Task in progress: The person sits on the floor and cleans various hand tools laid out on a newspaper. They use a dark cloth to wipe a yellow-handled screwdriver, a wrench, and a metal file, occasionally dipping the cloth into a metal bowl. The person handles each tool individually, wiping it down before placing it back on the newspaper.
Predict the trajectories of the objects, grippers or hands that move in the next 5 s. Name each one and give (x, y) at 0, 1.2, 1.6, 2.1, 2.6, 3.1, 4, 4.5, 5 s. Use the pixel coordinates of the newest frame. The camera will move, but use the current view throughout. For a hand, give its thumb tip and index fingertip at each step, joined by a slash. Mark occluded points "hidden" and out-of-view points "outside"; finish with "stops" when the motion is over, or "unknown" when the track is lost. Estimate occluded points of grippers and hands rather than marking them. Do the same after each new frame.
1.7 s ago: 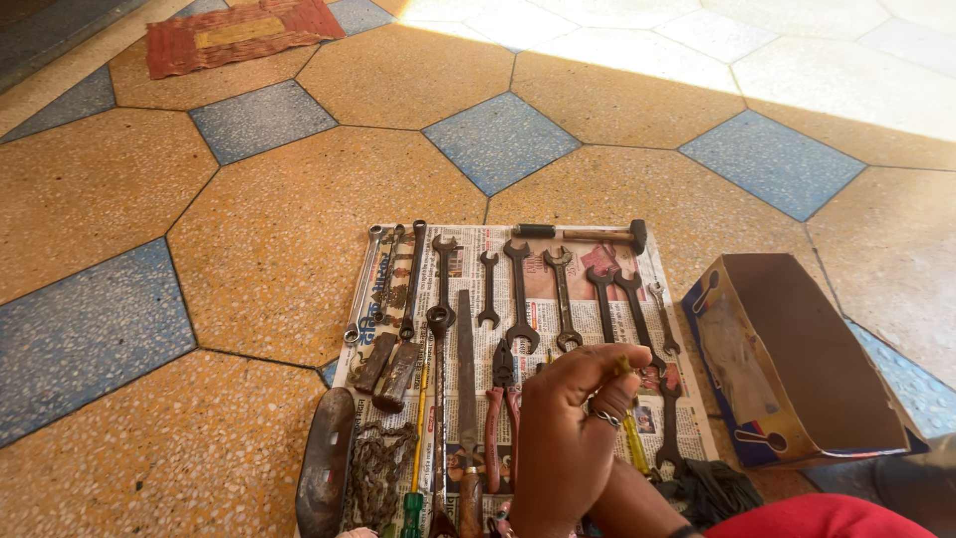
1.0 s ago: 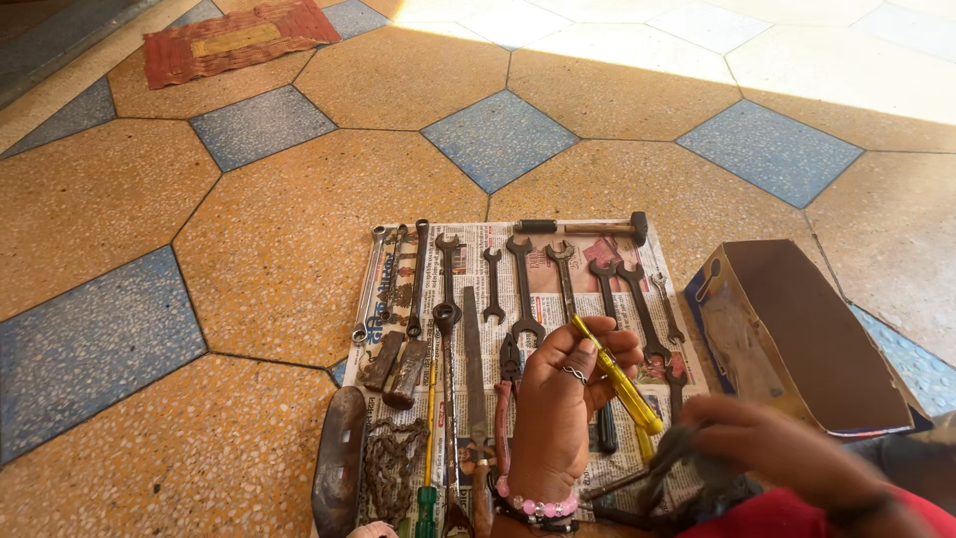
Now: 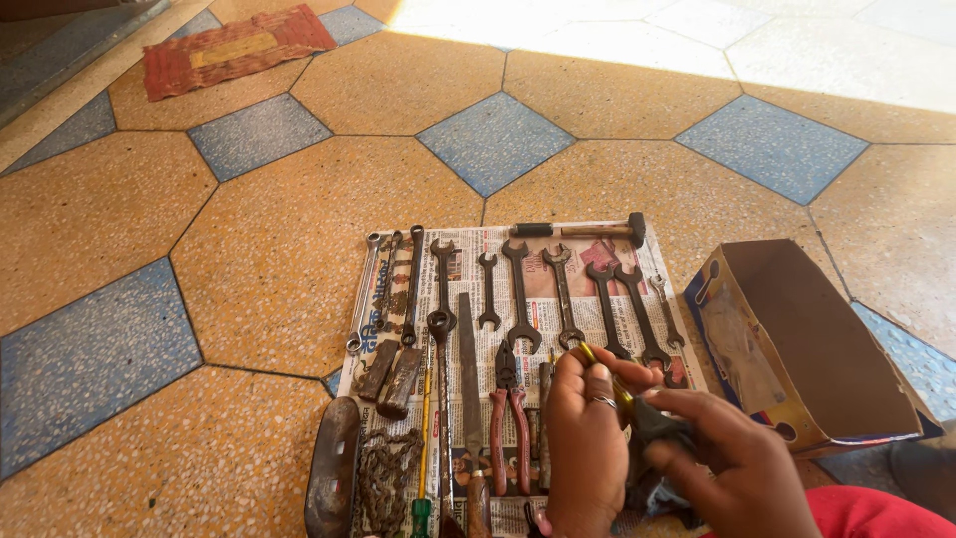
yellow-handled screwdriver: (620, 393) (619, 416) (624, 434) (627, 440) (633, 448) (597, 418) (577, 411) stops
dark cloth: (657, 456) (645, 471) (621, 474) (619, 482) (639, 484) (701, 495) (705, 474) stops
left hand: (600, 363)/(618, 362) (597, 362)/(621, 356) (620, 363)/(639, 360) (634, 373)/(656, 367) (634, 379)/(658, 376) (585, 350)/(610, 351) (565, 351)/(588, 346) stops
right hand: (662, 445)/(658, 402) (670, 472)/(653, 435) (659, 464)/(674, 464) (655, 468)/(674, 466) (656, 489)/(675, 482) (794, 451)/(773, 423) (604, 515)/(609, 506) (637, 415)/(640, 410) (626, 406)/(635, 407)

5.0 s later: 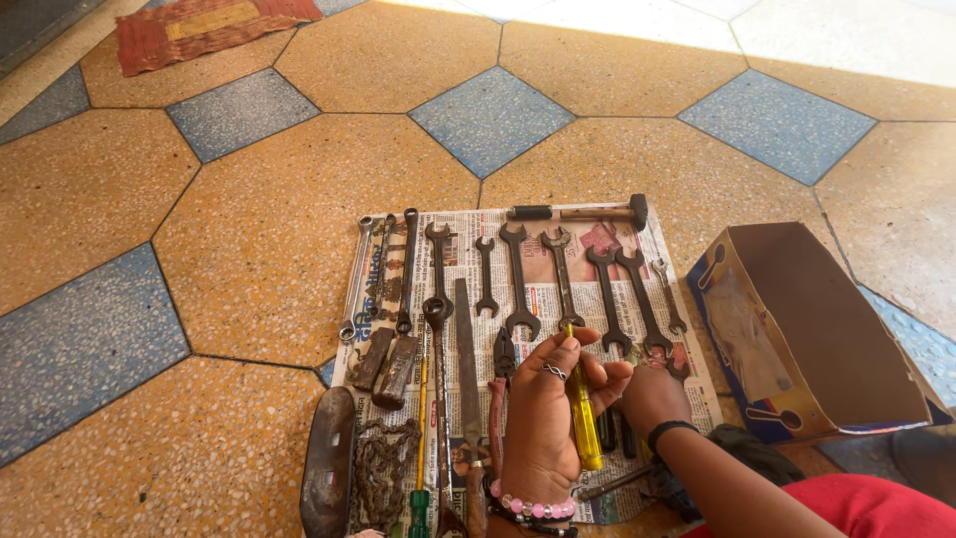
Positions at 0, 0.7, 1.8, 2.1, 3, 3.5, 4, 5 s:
yellow-handled screwdriver: (581, 403) (582, 401) (617, 415) (625, 414) (612, 412) (608, 413) (620, 402) (582, 410)
dark cloth: (729, 466) (703, 502) hidden hidden hidden outside hidden hidden
left hand: (568, 340)/(593, 335) (566, 339)/(590, 334) (597, 348)/(624, 364) (600, 349)/(630, 364) (591, 345)/(616, 353) (571, 339)/(623, 355) (599, 342)/(661, 368) (543, 338)/(605, 347)
right hand: (626, 394)/(634, 394) (686, 468)/(685, 452) (656, 473)/(646, 443) (658, 465)/(645, 432) (661, 483)/(649, 455) (648, 488)/(649, 456) (651, 446)/(656, 423) (623, 490)/(627, 481)

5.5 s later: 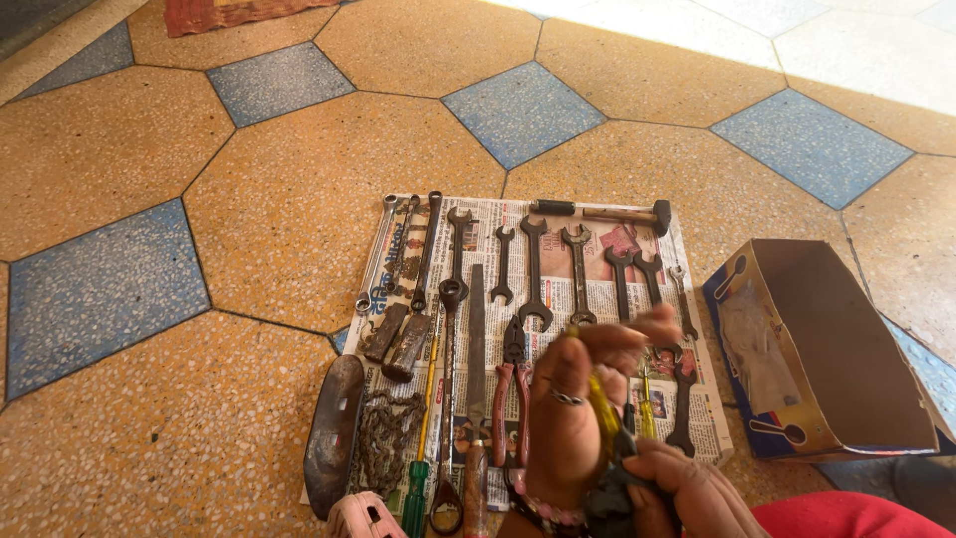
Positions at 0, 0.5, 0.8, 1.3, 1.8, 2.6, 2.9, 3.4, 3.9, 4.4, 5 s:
yellow-handled screwdriver: (602, 407) (610, 392) (615, 396) (632, 370) (663, 370) (629, 390) (587, 380) (600, 391) (588, 399) stops
dark cloth: (617, 493) (648, 479) (645, 478) (656, 453) (668, 478) (660, 459) (609, 481) (620, 470) (617, 498) (613, 479) (645, 477)
left hand: (571, 338)/(637, 340) (561, 342)/(610, 293) (589, 326)/(633, 345) (634, 350)/(663, 369) (665, 365)/(682, 389) (614, 335)/(649, 364) (548, 326)/(583, 348) (569, 330)/(614, 355) (548, 324)/(587, 350) (547, 330)/(585, 355) (528, 334)/(596, 359)
right hand: (641, 475)/(643, 463) (645, 464)/(653, 429) (638, 452)/(657, 427) (637, 427)/(665, 411) (661, 429)/(668, 357) (657, 433)/(664, 396) (619, 458)/(623, 439) (643, 446)/(635, 409) (635, 493)/(626, 467) (635, 465)/(622, 432) (619, 466)/(636, 435)

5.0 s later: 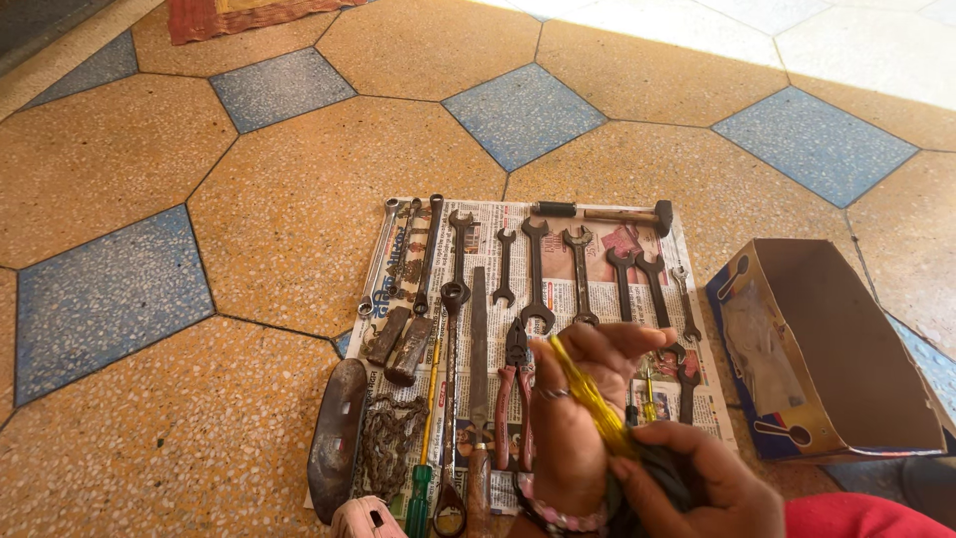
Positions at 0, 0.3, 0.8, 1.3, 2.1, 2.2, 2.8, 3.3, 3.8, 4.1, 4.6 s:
yellow-handled screwdriver: (592, 400) (601, 408) (607, 407) (626, 433) (670, 403) (690, 407) (779, 477) (775, 517) hidden hidden hidden
dark cloth: (654, 481) (668, 492) (639, 485) (669, 490) (717, 478) (746, 455) (794, 498) (828, 509) (767, 512) (763, 515) (780, 522)
left hand: (536, 337)/(604, 362) (550, 331)/(598, 366) (564, 323)/(604, 373) (600, 341)/(668, 371) (680, 406)/(683, 389) (686, 409)/(690, 393) (749, 497)/(742, 481) (737, 516)/(752, 527) (743, 522)/(751, 526) (747, 525)/(742, 533) (734, 518)/(743, 531)
right hand: (628, 470)/(644, 438) (653, 460)/(671, 438) (650, 445)/(648, 439) (655, 454)/(662, 435) (718, 456)/(725, 421) (788, 443)/(780, 405) (831, 491)/(849, 461) (868, 518)/(847, 479) (859, 526)/(838, 489) (861, 529)/(836, 486) (866, 527)/(838, 478)

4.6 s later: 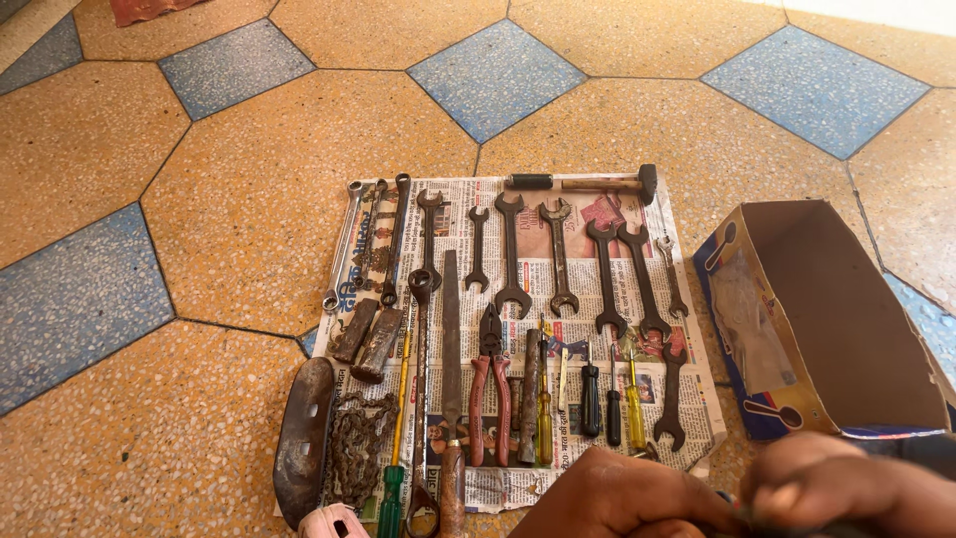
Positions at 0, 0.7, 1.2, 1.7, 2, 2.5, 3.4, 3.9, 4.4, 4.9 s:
yellow-handled screwdriver: hidden (794, 495) (648, 429) (590, 412) (595, 428) (622, 454) (618, 399) (638, 422) (626, 411) (627, 425)
dark cloth: (754, 523) (817, 489) (741, 449) (642, 410) (648, 474) (643, 514) (652, 475) (641, 499) (689, 470) (649, 471)
left hand: (699, 535)/outside (749, 489)/(768, 506) (616, 392)/(672, 394) (579, 391)/(626, 382) (575, 392)/(632, 379) (617, 405)/(672, 447) (613, 383)/(621, 387) (636, 404)/(651, 403) (599, 373)/(630, 380) (622, 385)/(625, 405)
right hand: (845, 528)/(816, 476) (863, 505)/(845, 442) (801, 459)/(807, 399) (630, 482)/(628, 433) (627, 489)/(637, 444) (651, 525)/(616, 472) (630, 451)/(640, 422) (663, 428)/(619, 405) (704, 442)/(695, 405) (656, 447)/(653, 415)

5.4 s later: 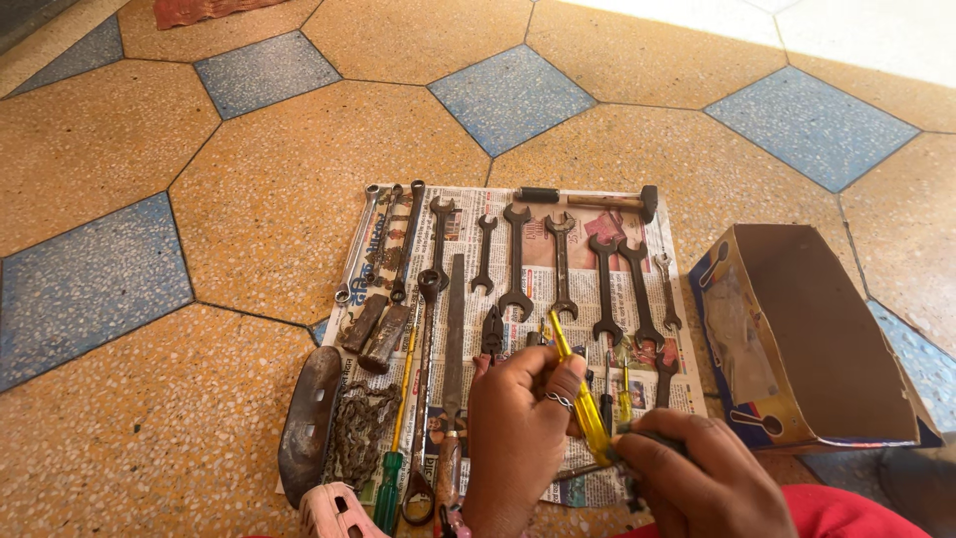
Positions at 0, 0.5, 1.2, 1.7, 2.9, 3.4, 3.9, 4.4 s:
yellow-handled screwdriver: (583, 396) (607, 403) (620, 391) (633, 403) (603, 384) (633, 399) (630, 386) (629, 390)
dark cloth: (645, 463) (649, 463) (663, 451) (669, 459) (677, 471) (680, 452) (678, 462) (768, 494)
left hand: (582, 359)/(585, 372) (617, 371)/(605, 381) (635, 384)/(607, 379) (647, 391)/(627, 390) (571, 361)/(588, 355) (603, 375)/(627, 370) (597, 359)/(620, 351) (632, 376)/(629, 341)
right hand: (645, 466)/(631, 435) (631, 434)/(641, 413) (650, 418)/(657, 407) (656, 423)/(667, 409) (677, 430)/(692, 409) (701, 406)/(704, 393) (696, 421)/(704, 409) (799, 465)/(801, 450)

